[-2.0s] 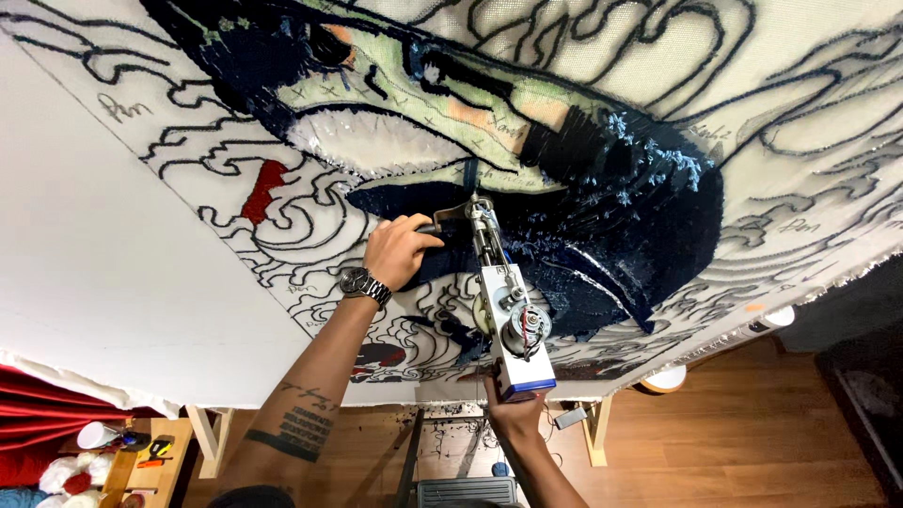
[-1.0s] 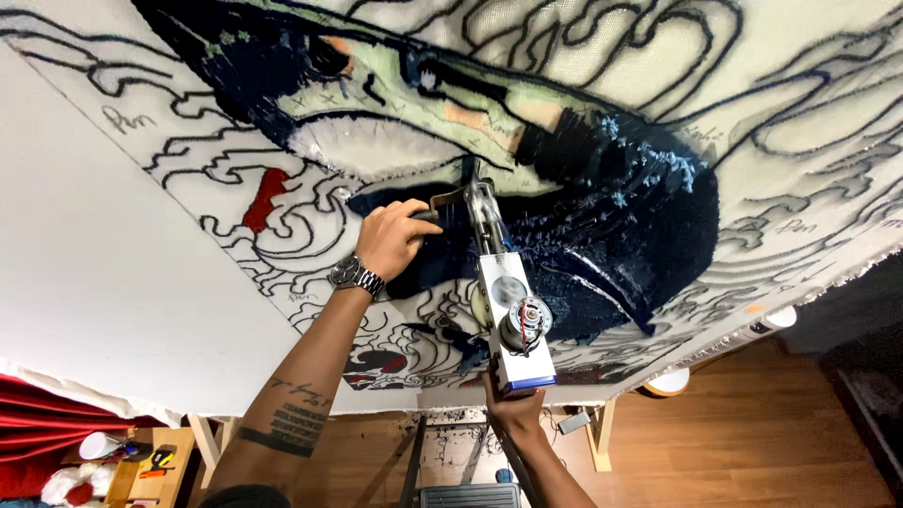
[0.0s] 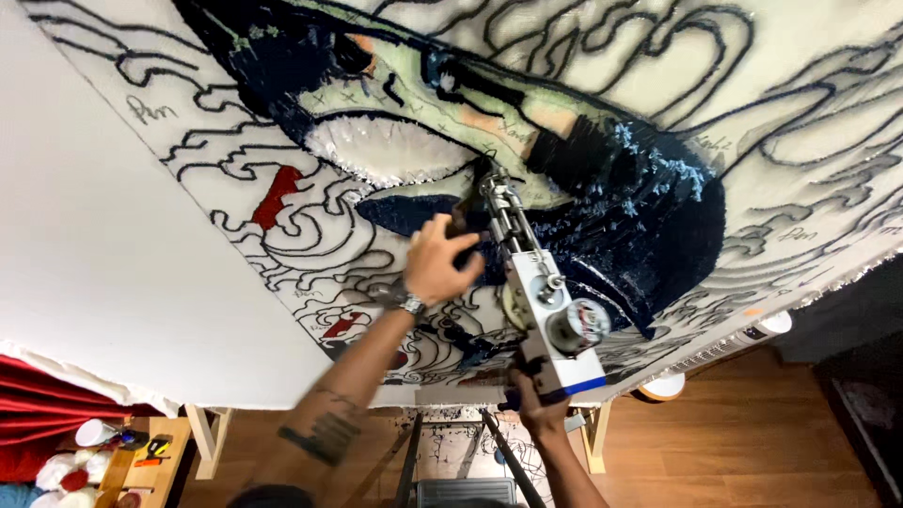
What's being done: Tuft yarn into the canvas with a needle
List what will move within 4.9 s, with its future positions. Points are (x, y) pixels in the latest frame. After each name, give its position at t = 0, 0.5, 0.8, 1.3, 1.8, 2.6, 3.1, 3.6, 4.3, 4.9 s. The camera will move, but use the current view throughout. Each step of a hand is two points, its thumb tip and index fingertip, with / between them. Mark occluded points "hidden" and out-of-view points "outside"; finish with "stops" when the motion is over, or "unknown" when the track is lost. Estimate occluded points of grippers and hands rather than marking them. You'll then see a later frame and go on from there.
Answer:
white and blue tufting gun: (543, 285) (580, 320) (587, 356) (566, 350) (559, 340) (540, 307) (529, 302) (524, 298) (524, 291) (529, 281)
left hand: (479, 252)/(478, 240) (530, 279)/(523, 282) (541, 320)/(535, 318) (525, 321)/(518, 321) (519, 313)/(515, 312) (493, 275)/(483, 267) (475, 254)/(467, 245) (467, 248)/(465, 237) (469, 235)/(467, 225) (472, 228)/(470, 216)
right hand: (516, 374)/(523, 360) (559, 414)/(559, 389) (567, 449)/(567, 414) (554, 437)/(560, 415) (546, 428)/(550, 406) (527, 383)/(542, 362) (508, 385)/(526, 369) (506, 380)/(522, 354) (507, 376)/(523, 348) (522, 369)/(529, 350)

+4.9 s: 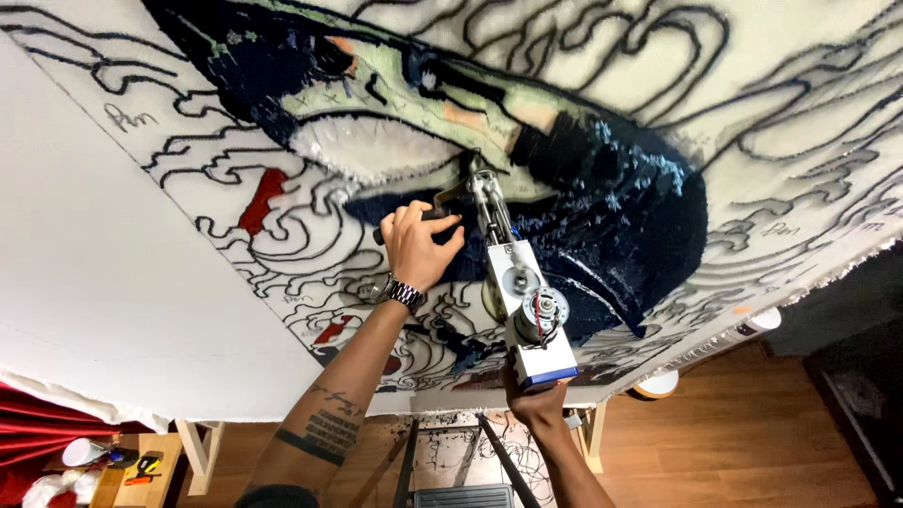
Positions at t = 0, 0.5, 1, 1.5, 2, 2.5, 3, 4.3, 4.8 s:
white and blue tufting gun: (518, 282) (554, 298) (585, 346) (559, 339) (558, 336) (552, 335) (520, 316) (509, 302) (512, 292)
left hand: (460, 231)/(457, 219) (484, 272)/(485, 276) (531, 307)/(522, 313) (515, 311)/(508, 311) (514, 311)/(508, 310) (509, 306)/(504, 305) (481, 283)/(469, 269) (452, 250)/(458, 231) (453, 240)/(458, 222)
right hand: (513, 371)/(520, 352) (540, 387)/(546, 365) (571, 436)/(572, 410) (555, 428)/(556, 404) (551, 426)/(553, 402) (542, 423)/(548, 403) (510, 399)/(521, 368) (486, 382)/(502, 360) (484, 377)/(502, 358)

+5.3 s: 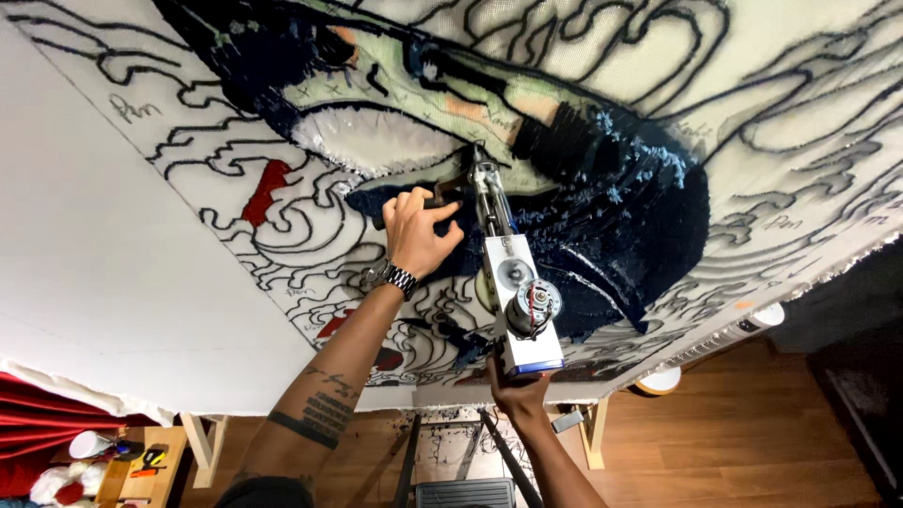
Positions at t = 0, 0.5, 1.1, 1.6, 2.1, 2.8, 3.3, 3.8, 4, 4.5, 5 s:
white and blue tufting gun: (514, 275) (550, 288) (576, 342) (565, 339) (560, 332) (544, 305) (546, 295) (511, 302) (515, 301) (513, 295) (517, 288)
left hand: (453, 223)/(461, 204) (511, 251)/(499, 252) (525, 304)/(521, 301) (521, 312)/(514, 308) (517, 306)/(510, 303) (510, 283)/(502, 273) (481, 259)/(475, 259) (465, 252)/(457, 239) (460, 250)/(457, 235) (459, 241)/(458, 224) (461, 233)/(458, 217)
right hand: (487, 362)/(506, 341) (530, 374)/(538, 355) (557, 433)/(555, 401) (551, 429)/(551, 393) (547, 419)/(549, 387) (531, 387)/(544, 369) (524, 372)/(522, 347) (498, 380)/(514, 358) (492, 383)/(509, 363) (495, 377)/(509, 356) (496, 370)/(512, 355)

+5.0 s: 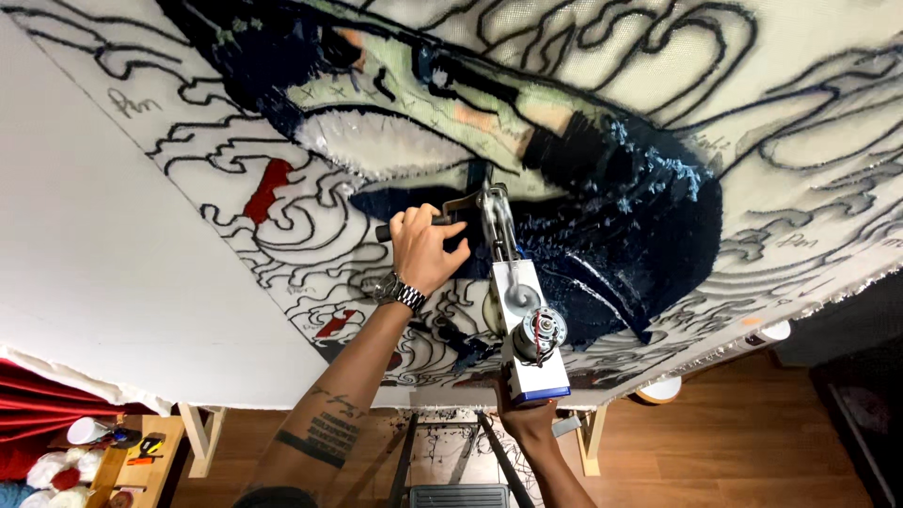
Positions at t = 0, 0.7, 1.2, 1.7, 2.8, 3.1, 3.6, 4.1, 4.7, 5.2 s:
white and blue tufting gun: (521, 298) (526, 289) (561, 307) (579, 362) (578, 394) (573, 400) (572, 373) (564, 356) (561, 341) (526, 318)
left hand: (465, 239)/(463, 223) (475, 233)/(467, 214) (508, 265)/(515, 262) (556, 347)/(539, 320) (532, 358)/(525, 347) (530, 357)/(499, 365) (528, 338)/(517, 336) (523, 334)/(513, 331) (519, 327)/(514, 317) (486, 282)/(476, 265)
right hand: (496, 380)/(513, 365) (504, 373)/(521, 355) (538, 394)/(544, 383) (560, 450)/(549, 437) (555, 498)/(561, 475) (548, 503)/(555, 484) (545, 473)/(546, 436) (537, 447)/(534, 412) (537, 432)/(538, 403) (511, 392)/(525, 380)

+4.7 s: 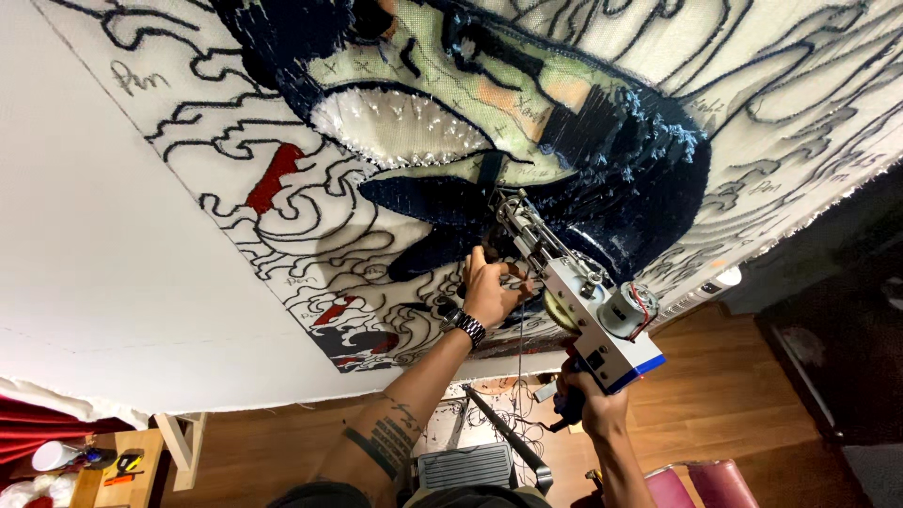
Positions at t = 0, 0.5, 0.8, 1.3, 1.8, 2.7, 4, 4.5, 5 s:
white and blue tufting gun: (577, 294) (539, 277) (537, 272) (523, 272) (523, 267) (531, 252) (598, 300) (616, 319) (597, 316)
left hand: (533, 287)/(527, 278) (497, 247)/(483, 232) (487, 231)/(481, 223) (478, 226)/(474, 207) (479, 219)/(473, 199) (483, 199)/(478, 180) (560, 260)/(539, 258) (564, 279)/(556, 271) (543, 293)/(534, 290)
right hand: (567, 377)/(563, 352) (532, 347)/(544, 335) (517, 346)/(522, 344) (501, 346)/(507, 346) (499, 350)/(510, 335) (507, 336)/(523, 315) (576, 388)/(575, 362) (587, 404)/(582, 370) (580, 401)/(573, 364)

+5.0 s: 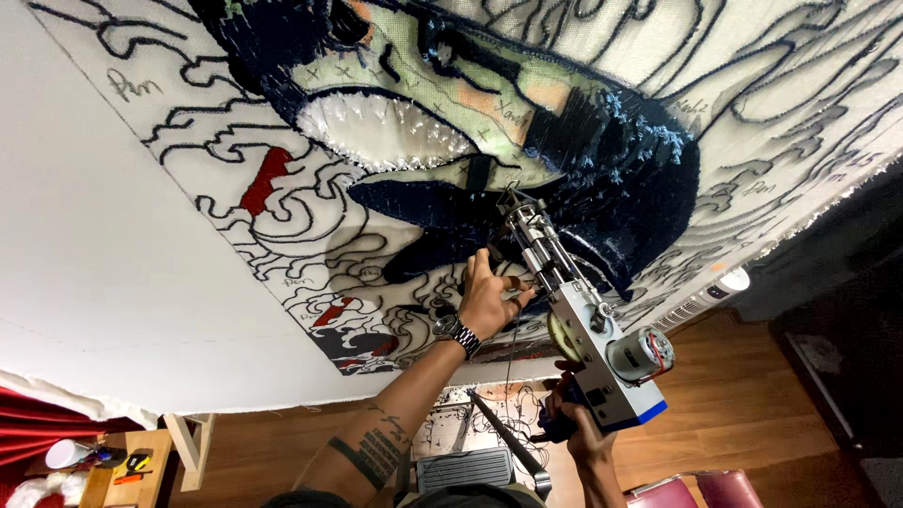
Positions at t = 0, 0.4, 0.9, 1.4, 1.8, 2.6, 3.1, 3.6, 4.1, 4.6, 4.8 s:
white and blue tufting gun: (584, 317) (568, 308) (563, 302) (549, 288) (539, 276) (519, 274) (520, 266) (523, 259) (530, 252) (578, 267) (596, 298)
left hand: (533, 295)/(524, 291) (533, 298)/(517, 278) (529, 294)/(515, 280) (518, 278)/(505, 262) (486, 253)/(479, 238) (450, 226)/(465, 204) (453, 220)/(465, 197) (455, 212)/(466, 189) (472, 205)/(471, 182) (528, 236)/(518, 240) (541, 262)/(534, 257)
right hand: (564, 401)/(559, 365) (551, 394)/(549, 364) (550, 386)/(557, 369) (536, 366)/(539, 355) (530, 353)/(538, 333) (498, 355)/(513, 334) (499, 349)/(516, 328) (506, 349)/(521, 322) (511, 337)/(529, 315) (563, 354)/(568, 328) (578, 383)/(575, 356)

